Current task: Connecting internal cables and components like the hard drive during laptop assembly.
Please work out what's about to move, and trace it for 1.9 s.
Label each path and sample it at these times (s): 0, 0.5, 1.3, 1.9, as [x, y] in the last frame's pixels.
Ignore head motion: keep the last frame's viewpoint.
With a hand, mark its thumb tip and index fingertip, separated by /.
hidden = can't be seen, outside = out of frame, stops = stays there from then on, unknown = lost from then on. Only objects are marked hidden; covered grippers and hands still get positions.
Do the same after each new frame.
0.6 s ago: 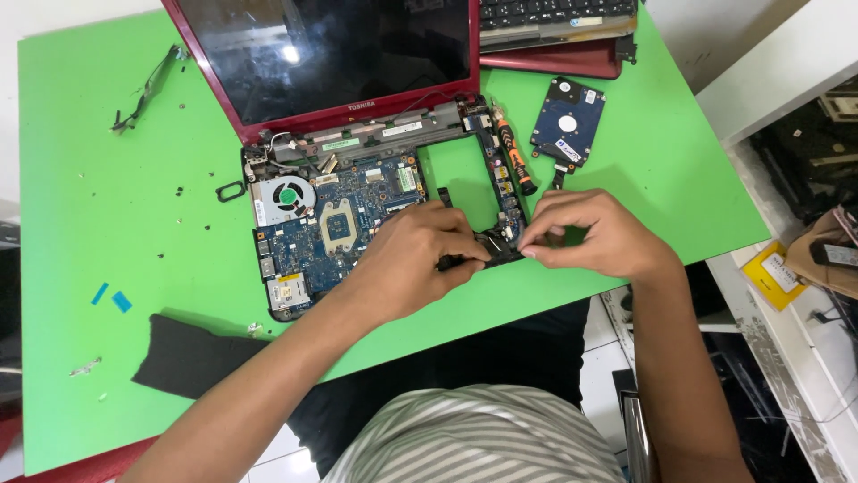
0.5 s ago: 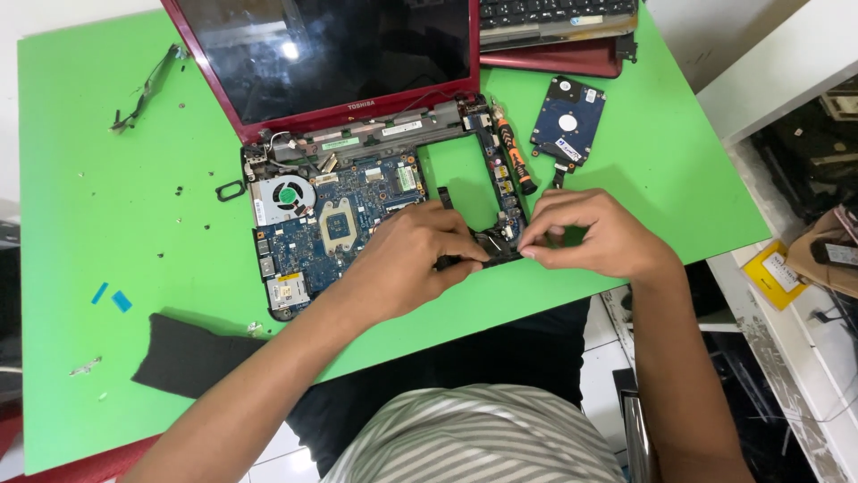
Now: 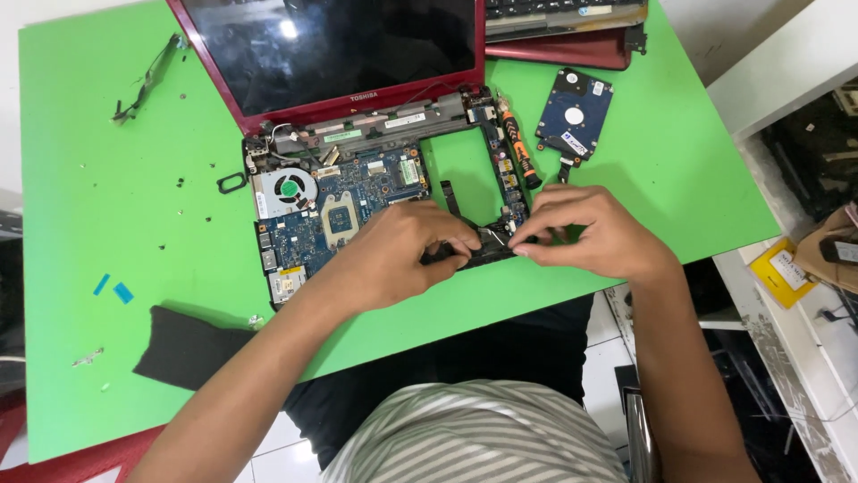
left hand: [463, 261]/[473, 254] [462, 262]/[472, 262] [458, 255]/[469, 244] [457, 247]/[460, 242]

